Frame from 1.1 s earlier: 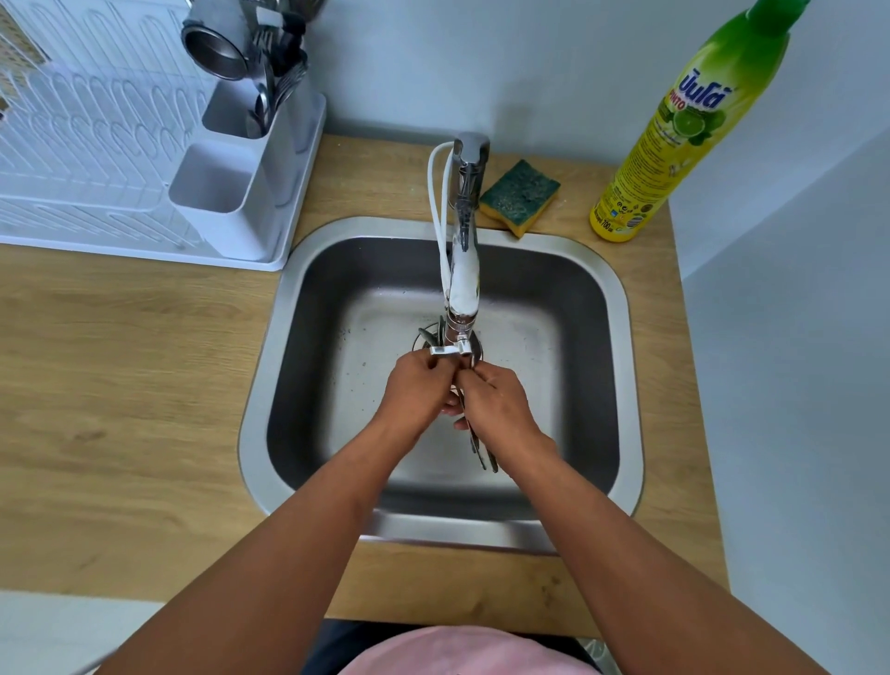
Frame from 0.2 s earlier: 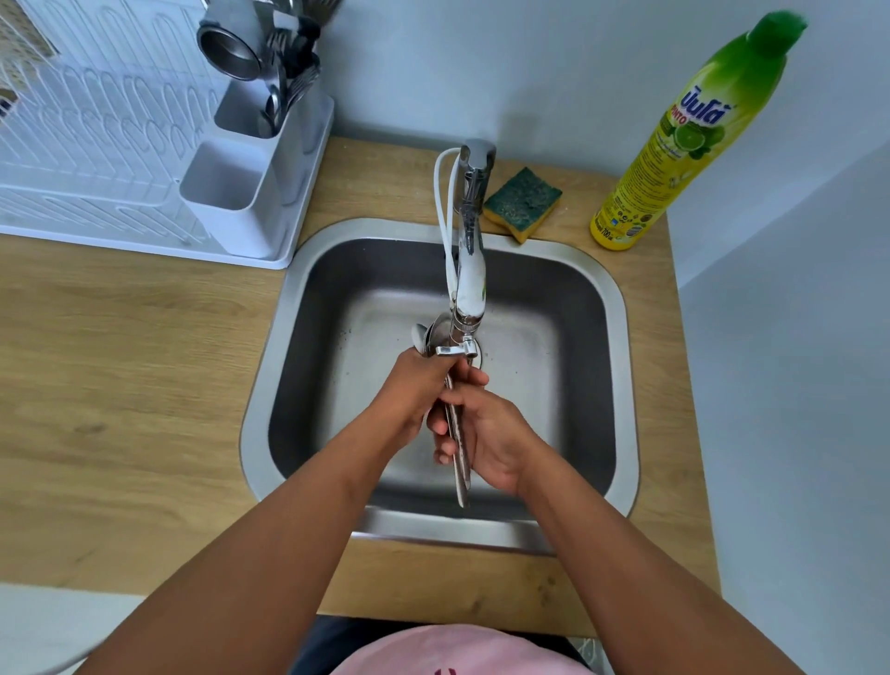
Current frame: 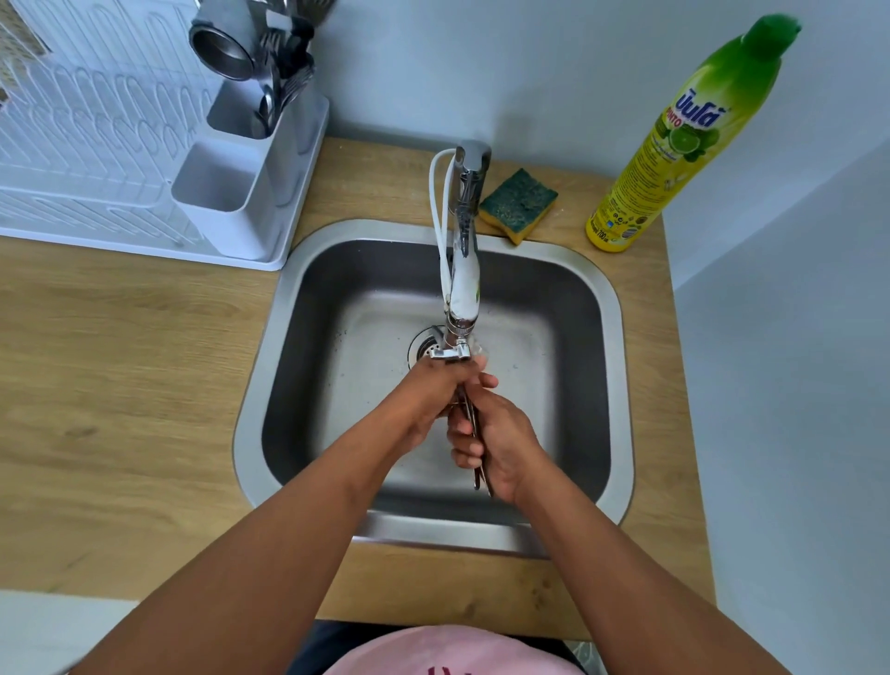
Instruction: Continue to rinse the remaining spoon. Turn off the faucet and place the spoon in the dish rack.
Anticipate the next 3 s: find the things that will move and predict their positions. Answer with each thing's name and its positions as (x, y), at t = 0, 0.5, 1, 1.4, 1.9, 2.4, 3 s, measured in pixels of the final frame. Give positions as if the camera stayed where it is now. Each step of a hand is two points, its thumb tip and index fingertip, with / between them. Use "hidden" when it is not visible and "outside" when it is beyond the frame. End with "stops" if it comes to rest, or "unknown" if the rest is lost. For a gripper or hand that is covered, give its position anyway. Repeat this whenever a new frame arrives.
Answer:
bunch of metal spoons: (466, 404) (429, 387) (437, 397) (430, 382) (358, 313) (298, 194) (160, 120)
left hand: (477, 360)/(486, 379) (435, 362)/(450, 375) (440, 369)/(455, 384) (426, 359)/(444, 370) (372, 287)/(387, 306) (310, 175)/(339, 200) (142, 111)/(167, 109)
right hand: (465, 375)/(451, 403) (478, 391)/(470, 388) (492, 193)/(480, 181) (468, 199)/(455, 187) (415, 235)/(406, 216) (296, 259)/(310, 254) (155, 142)/(151, 128)

